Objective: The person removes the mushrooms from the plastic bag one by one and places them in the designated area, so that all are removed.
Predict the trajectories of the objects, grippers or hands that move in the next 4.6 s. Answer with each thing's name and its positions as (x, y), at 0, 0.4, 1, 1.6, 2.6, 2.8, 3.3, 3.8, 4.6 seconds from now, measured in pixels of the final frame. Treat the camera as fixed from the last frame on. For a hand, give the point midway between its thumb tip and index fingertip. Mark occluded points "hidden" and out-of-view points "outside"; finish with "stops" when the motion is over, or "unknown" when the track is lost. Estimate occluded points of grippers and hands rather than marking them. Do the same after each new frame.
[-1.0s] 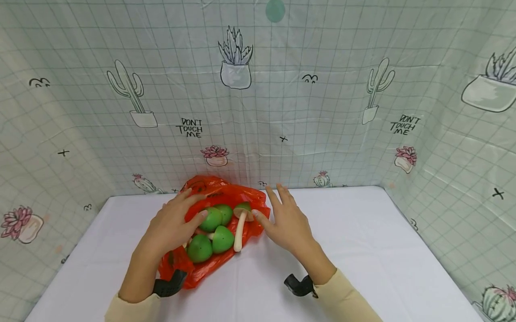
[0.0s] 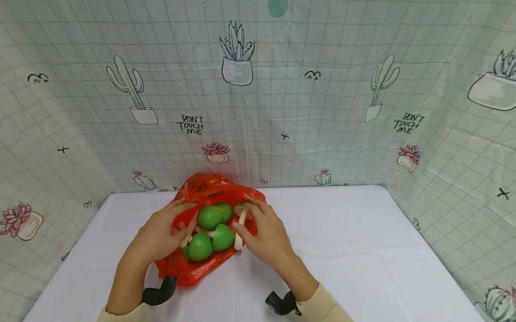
left hand: (197, 213) (192, 216) (190, 215) (187, 215) (187, 213) (187, 213) (185, 210) stops
right hand: (241, 215) (236, 218) (239, 227) (241, 232) (239, 239) (240, 238) (248, 228) (259, 216) (264, 206)

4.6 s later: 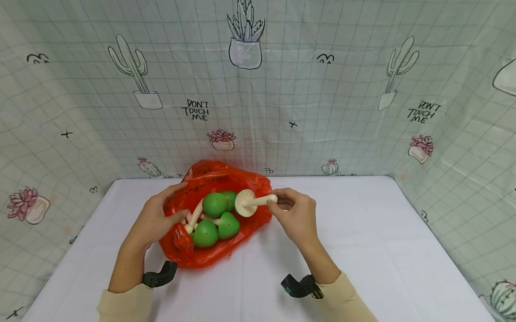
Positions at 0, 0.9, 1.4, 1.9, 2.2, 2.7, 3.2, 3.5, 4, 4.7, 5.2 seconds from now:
green-capped toy mushroom: (252, 202) (247, 204) (259, 190) (283, 176) (291, 177) (292, 186) (295, 192) (297, 194) (300, 197) (304, 205) (306, 211)
right hand: (271, 197) (270, 196) (287, 186) (312, 176) (319, 175) (316, 183) (318, 188) (323, 193) (329, 201) stops

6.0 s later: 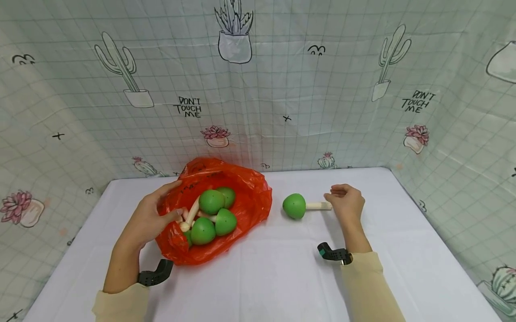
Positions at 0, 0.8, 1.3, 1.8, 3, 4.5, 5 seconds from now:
right hand: (329, 190) (303, 177) (281, 182) (256, 190) (218, 192) (214, 196) (213, 198)

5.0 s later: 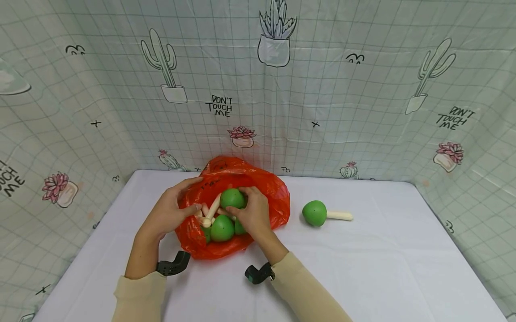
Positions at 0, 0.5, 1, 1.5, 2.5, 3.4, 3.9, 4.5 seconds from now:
green-capped toy mushroom: (232, 200) (231, 200) (231, 199) (229, 197) (230, 193) (272, 182) (297, 177) (322, 174)
right hand: (235, 197) (233, 198) (233, 197) (233, 194) (237, 192) (283, 184) (310, 179) (335, 176)

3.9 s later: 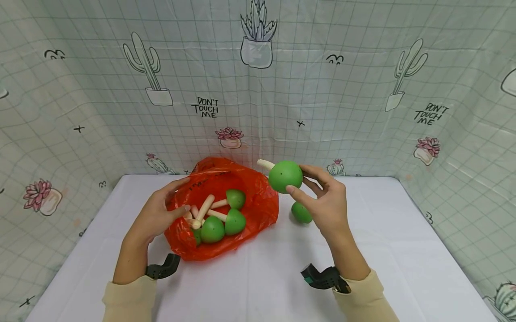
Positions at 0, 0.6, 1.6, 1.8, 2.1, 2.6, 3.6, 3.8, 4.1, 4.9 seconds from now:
green-capped toy mushroom: (283, 175) (308, 172) (321, 186) (322, 188) (324, 190) (326, 194) stops
right hand: (295, 177) (320, 173) (331, 184) (332, 186) (334, 189) (337, 193) (340, 194) (339, 194) (342, 191) (332, 175)

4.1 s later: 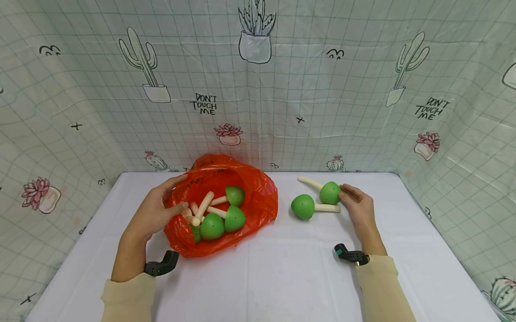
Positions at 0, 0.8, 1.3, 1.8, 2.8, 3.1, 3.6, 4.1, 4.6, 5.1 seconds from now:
right hand: (342, 187) (331, 172) (307, 176) (281, 184) (246, 202) (240, 205) (238, 211) stops

